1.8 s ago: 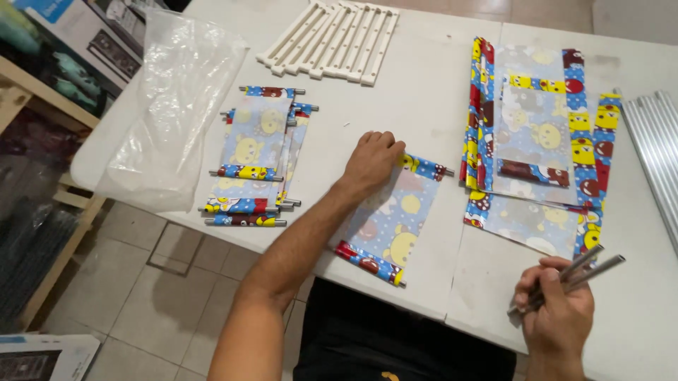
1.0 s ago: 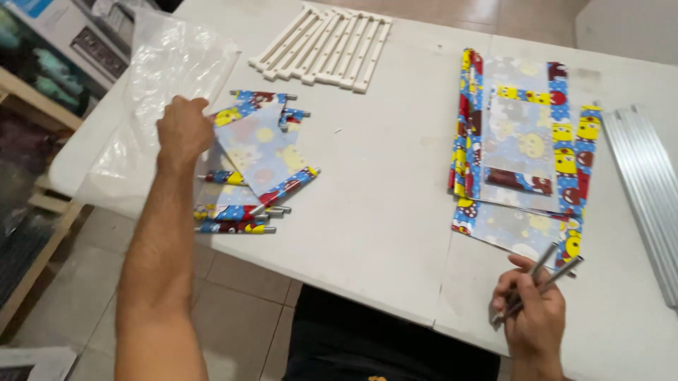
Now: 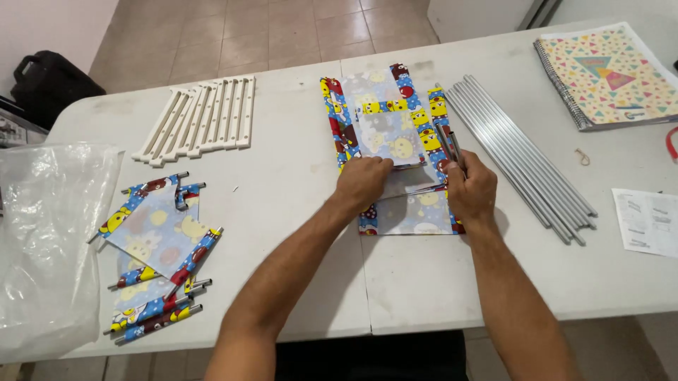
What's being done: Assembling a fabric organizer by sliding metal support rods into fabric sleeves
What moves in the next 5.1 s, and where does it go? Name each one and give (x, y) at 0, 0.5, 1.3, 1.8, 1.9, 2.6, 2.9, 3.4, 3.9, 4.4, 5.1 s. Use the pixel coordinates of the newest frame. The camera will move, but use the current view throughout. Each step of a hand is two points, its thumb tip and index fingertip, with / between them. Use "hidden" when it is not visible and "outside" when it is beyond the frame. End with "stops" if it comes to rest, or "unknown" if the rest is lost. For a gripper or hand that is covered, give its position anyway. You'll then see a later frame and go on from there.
small fabric panel with yellow sleeve: (390, 135) (348, 263) (337, 272) (330, 265) (329, 265) (330, 268) (330, 270) (328, 277) (331, 277) (324, 276) (319, 277)
short metal rod: (445, 146) (419, 155) (380, 191) (367, 204) (366, 205) (364, 206) (362, 206) (359, 210) (352, 217) (327, 220) (316, 213)
short metal rod: (457, 151) (432, 163) (398, 200) (391, 212) (391, 214) (389, 216) (387, 218) (382, 221) (375, 230) (381, 209) (366, 209)
left hand: (378, 176)/(389, 169) (356, 306)/(333, 300) (324, 212)/(335, 212) (315, 219)/(327, 216) (315, 220)/(326, 215) (320, 221)/(328, 218) (323, 218)/(327, 219) (343, 221)/(338, 217) (345, 219)/(337, 221) (347, 217)/(338, 218) (341, 213)/(335, 213)
right hand: (450, 164)/(445, 165) (433, 173)/(430, 175) (399, 191)/(390, 190) (391, 205)/(383, 201) (391, 206)/(383, 202) (388, 207)/(380, 203) (389, 203)/(382, 202) (389, 202)/(381, 205) (381, 218)/(374, 218) (387, 207)/(385, 202) (370, 211)/(365, 203)

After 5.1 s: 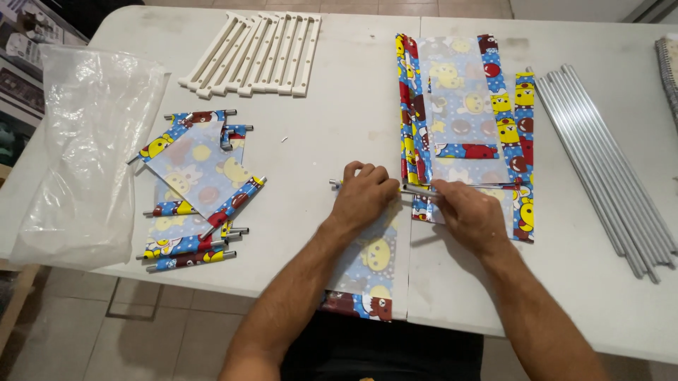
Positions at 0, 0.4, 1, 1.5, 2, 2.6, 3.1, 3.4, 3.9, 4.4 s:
small fabric panel with yellow sleeve: (366, 254) (359, 243) (358, 243) (359, 238) (358, 237) (358, 238) (355, 244) (353, 244) (354, 241) (322, 200)
short metal rod: (376, 186) (369, 197) (369, 197) (369, 197) (369, 197) (369, 197) (369, 197) (369, 197) (369, 197) (363, 181)
short metal rod: (432, 194) (465, 183) (429, 317) (408, 308) (406, 312) (407, 312) (397, 303) (366, 302) (363, 300) (296, 242)
left hand: (398, 191)/(392, 190) (382, 329)/(382, 299) (372, 313)/(372, 293) (364, 295)/(369, 283) (363, 297)/(368, 285) (361, 298)/(371, 289) (378, 303)/(364, 301) (383, 310)/(364, 305) (386, 304)/(369, 301) (312, 250)/(313, 249)
right hand: (436, 197)/(433, 187) (475, 190)/(469, 177) (440, 329)/(435, 314) (418, 322)/(414, 309) (419, 330)/(412, 318) (421, 327)/(416, 312) (426, 306)/(419, 294) (420, 313)/(414, 301) (409, 308)/(415, 299) (399, 301)/(398, 272)

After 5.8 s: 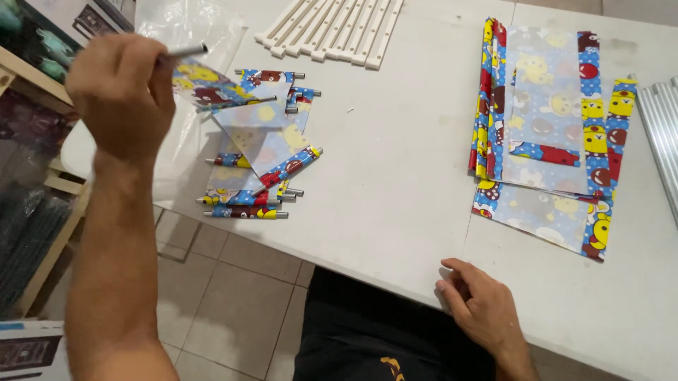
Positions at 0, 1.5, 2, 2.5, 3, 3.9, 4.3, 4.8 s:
small fabric panel with yellow sleeve: (212, 87) (239, 153) stops
short metal rod: (238, 104) (252, 114) stops
short metal rod: (175, 55) (245, 193) stops
small fabric panel with red and blue sleeves: (546, 108) (553, 113) (556, 118) (447, 200) (457, 235) (398, 105) (165, 106) (157, 117)
left hand: (179, 45)/(157, 52) (407, 245)/(407, 236) (474, 255)/(474, 243) (453, 162)/(447, 155) (473, 195)/(480, 188) (338, 71)/(346, 65) (126, 142)/(133, 137) (236, 107)/(218, 75)
right hand: (443, 285)/(444, 264) (566, 156)/(557, 164) (558, 153)/(560, 157) (464, 253)/(467, 255) (501, 206)/(511, 178) (557, 182)/(567, 167) (525, 196)/(529, 181) (514, 201)/(542, 165)

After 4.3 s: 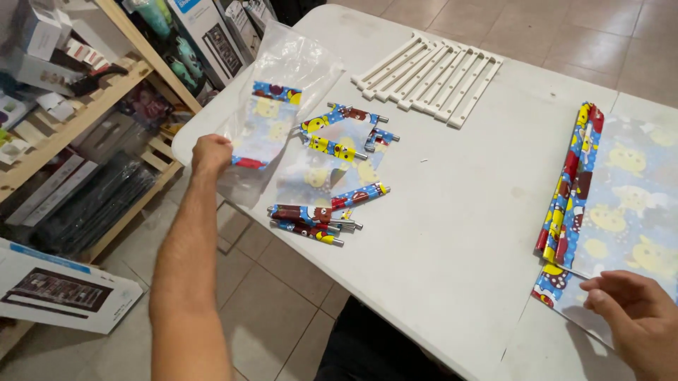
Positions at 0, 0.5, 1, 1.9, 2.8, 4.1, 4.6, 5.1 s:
large cartoon fabric panel: (634, 196) (634, 196) (617, 209) (606, 214) (602, 259) (535, 273) (535, 273) (518, 267)
stack of large cartoon fabric panels: (612, 249) (612, 249) (594, 255) (588, 250) (595, 276) (540, 290) stops
left hand: (225, 148)/(231, 145) (327, 142)/(322, 115) (565, 245)/(558, 205) (531, 236)/(530, 202) (523, 279)/(555, 273) (523, 342)/(535, 325) (570, 303)/(570, 281) (600, 270)/(621, 262)
right hand: (594, 291)/(601, 276) (578, 292)/(618, 262) (648, 284)/outside (649, 274)/outside (654, 308)/outside outside outside outside

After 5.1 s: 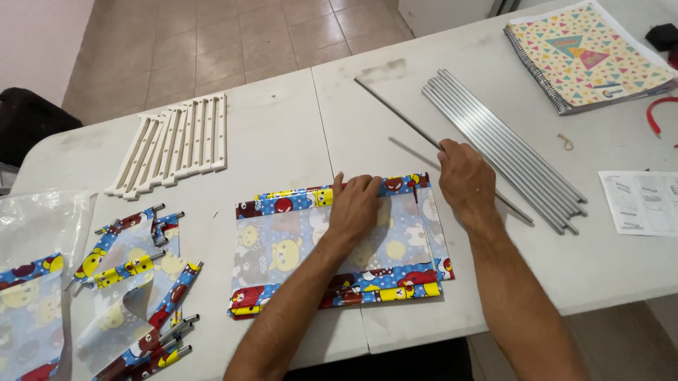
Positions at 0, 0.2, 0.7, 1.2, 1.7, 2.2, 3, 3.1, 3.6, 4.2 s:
large cartoon fabric panel: (331, 241) (330, 246) (297, 246) (288, 243) (287, 241) (287, 244) (277, 258) (279, 256) (309, 254) (327, 243)
long metal rod: (443, 149) (446, 153) (438, 167) (443, 166) (442, 167) (450, 168) (388, 189) (397, 187) (406, 185) (322, 192)
left hand: (375, 199)/(380, 184) (374, 193)/(383, 189) (300, 180)/(310, 193) (294, 181)/(306, 195) (306, 185)/(316, 200) (341, 195)/(342, 195) (349, 196)/(343, 197) (349, 197)/(345, 193) (387, 194)/(383, 189) (412, 190)/(409, 187)
right hand: (444, 154)/(443, 148) (446, 154)/(441, 148) (425, 165)/(443, 176) (426, 166)/(445, 173) (424, 169)/(444, 171) (429, 170)/(456, 168) (432, 170)/(451, 161) (454, 163)/(474, 170) (498, 139)/(497, 144) (402, 173)/(401, 162)

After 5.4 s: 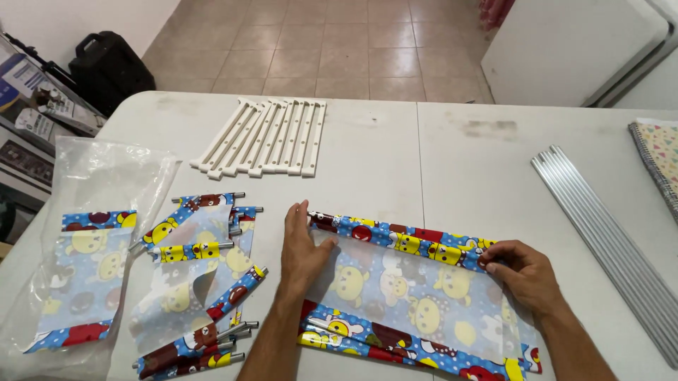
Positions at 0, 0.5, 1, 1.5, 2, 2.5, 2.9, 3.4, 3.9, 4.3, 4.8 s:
large cartoon fabric panel: (403, 288) (402, 279) (407, 282) (393, 273) (375, 253) (365, 251) (367, 253) (368, 252) (367, 261) (344, 256) (378, 265)
long metal rod: (403, 237) (395, 232) (404, 232) (404, 232) (395, 219) (391, 223) (393, 223) (392, 224) (387, 229) (363, 225) (373, 230)
long metal rod: hidden (595, 253) (595, 253) (594, 255) (587, 251) outside outside outside (537, 380) (434, 321) (385, 301)
left hand: (335, 239)/(303, 201) (332, 236)/(306, 207) (396, 302)/(401, 277) (413, 335)/(419, 332) (405, 324)/(407, 306) (403, 296)/(407, 292) (406, 302)/(408, 298) (412, 315)/(420, 312) (429, 332)/(426, 331) (427, 320)/(417, 318) (461, 326)/(455, 329)
right hand: (487, 269)/(486, 254) (484, 250)/(478, 239) (535, 240)/(545, 224) (579, 256)/(591, 251) (590, 256)/(589, 249) outside outside outside (502, 372)/(495, 345) (515, 355)/(539, 322) (486, 352)/(483, 314)

